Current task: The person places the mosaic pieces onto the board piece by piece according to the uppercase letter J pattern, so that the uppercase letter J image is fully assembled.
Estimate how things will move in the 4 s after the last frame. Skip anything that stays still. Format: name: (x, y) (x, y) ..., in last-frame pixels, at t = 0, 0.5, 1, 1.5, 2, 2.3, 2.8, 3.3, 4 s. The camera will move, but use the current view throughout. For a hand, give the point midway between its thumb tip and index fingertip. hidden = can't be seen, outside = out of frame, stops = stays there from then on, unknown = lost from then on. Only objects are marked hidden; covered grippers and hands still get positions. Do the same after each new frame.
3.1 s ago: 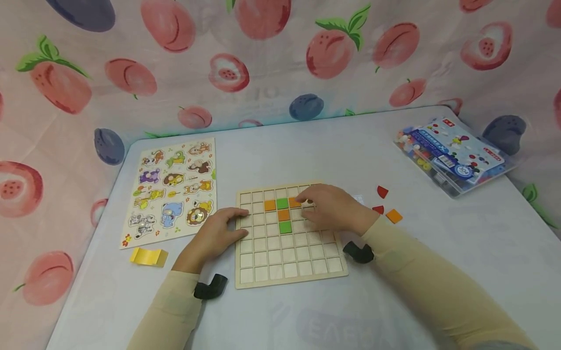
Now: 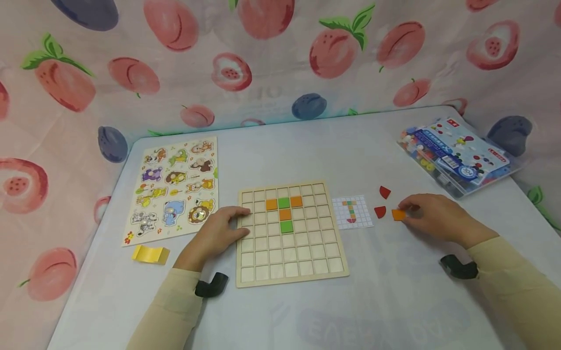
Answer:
orange square tile: (399, 214) (396, 213) (377, 215) (349, 222) (339, 222) (334, 222) (321, 223) (311, 222) (292, 219)
wooden grid board: (288, 232) (288, 232) (288, 232) (288, 232) (288, 232) (288, 231) (287, 226) (287, 218) (286, 213)
right hand: (402, 216) (399, 214) (381, 217) (354, 221) (342, 223) (336, 222) (325, 223) (314, 221) (297, 217)

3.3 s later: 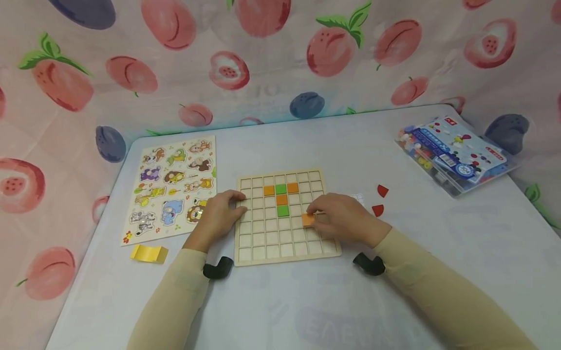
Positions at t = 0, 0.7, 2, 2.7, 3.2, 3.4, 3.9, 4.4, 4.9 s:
orange square tile: (309, 221) (290, 218) (284, 218) stops
right hand: (311, 220) (295, 215) (295, 211) (349, 191) (374, 193) (378, 197) (380, 208) (375, 212) (369, 210)

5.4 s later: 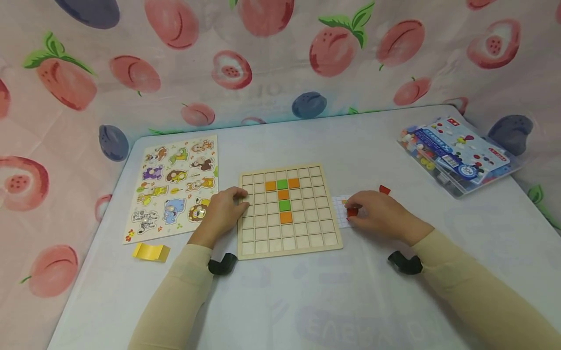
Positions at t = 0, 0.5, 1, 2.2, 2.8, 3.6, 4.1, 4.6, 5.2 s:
red quarter-circle tile: (352, 212) (323, 220) (301, 225) (287, 228) stops
right hand: (350, 214) (323, 222) (301, 227) (285, 231) (294, 221) (359, 195) (375, 191) (383, 191) (386, 192)

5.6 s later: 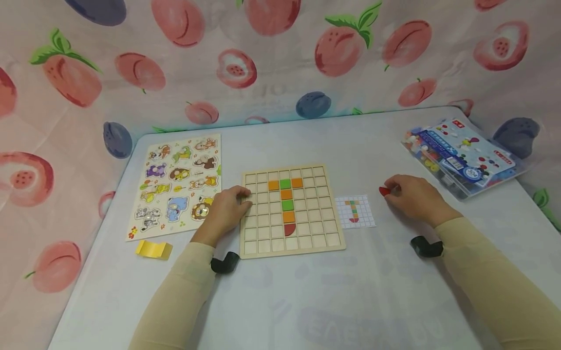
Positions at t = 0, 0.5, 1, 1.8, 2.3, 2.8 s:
red quarter-circle tile: (384, 191) (377, 191) (352, 196) (307, 214) (289, 224) hidden
right hand: (386, 192) (378, 192) (354, 197) (309, 215) (289, 225) unknown

